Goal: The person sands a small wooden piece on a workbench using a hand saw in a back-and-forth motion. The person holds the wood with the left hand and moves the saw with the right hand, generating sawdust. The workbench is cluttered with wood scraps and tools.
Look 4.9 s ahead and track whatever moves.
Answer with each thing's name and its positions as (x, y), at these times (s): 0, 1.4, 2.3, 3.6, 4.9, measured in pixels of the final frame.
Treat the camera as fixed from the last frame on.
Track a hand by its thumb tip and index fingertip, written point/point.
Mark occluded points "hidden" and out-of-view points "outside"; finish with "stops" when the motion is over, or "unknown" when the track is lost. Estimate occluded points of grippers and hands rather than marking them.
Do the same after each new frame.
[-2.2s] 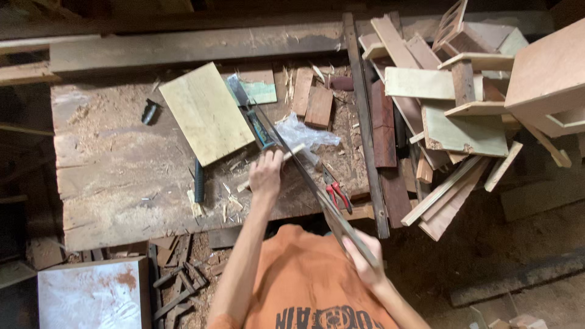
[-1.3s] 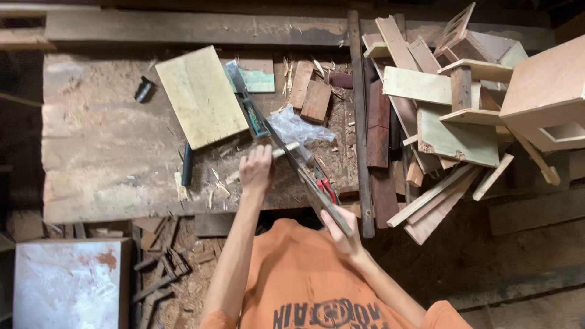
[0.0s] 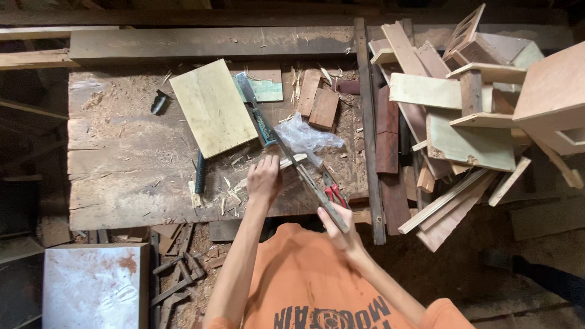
hand saw: (298, 167) (303, 174) (301, 169) (315, 180) (308, 168)
left hand: (271, 166)/(274, 161) (270, 162)/(274, 161) (271, 158)/(273, 157) (276, 150)/(276, 150) (278, 151)/(274, 152)
right hand: (320, 209)/(325, 219) (328, 216)/(326, 218) (325, 211)/(328, 221) (344, 230)/(345, 240) (335, 218)/(337, 227)

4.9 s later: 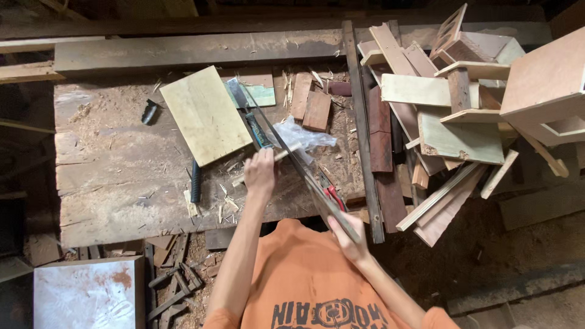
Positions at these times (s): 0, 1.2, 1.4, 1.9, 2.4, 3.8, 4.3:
right hand: (332, 219)/(335, 229) (342, 226)/(341, 234) (329, 215)/(331, 225) (326, 211)/(326, 220) stops

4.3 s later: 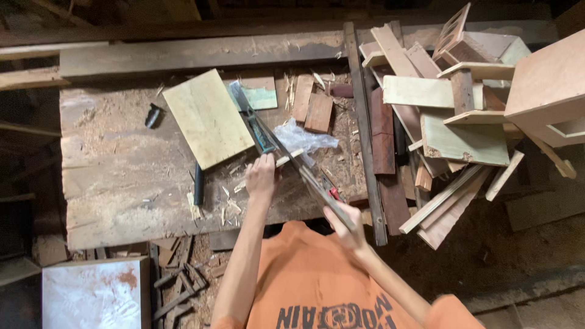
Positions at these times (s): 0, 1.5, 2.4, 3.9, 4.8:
hand saw: (301, 167) (310, 183) (319, 190) (281, 189) (281, 192)
small pale wooden strip: (268, 169) (264, 163) (268, 171) (237, 189) (239, 189)
left hand: (272, 166)/(271, 158) (272, 162)/(268, 157) (278, 167)/(274, 163) (246, 196)/(237, 187) (244, 191)/(240, 183)
right hand: (329, 210)/(331, 219) (343, 232)/(345, 241) (352, 237)/(354, 247) (332, 223)/(337, 227) (327, 220)/(333, 229)

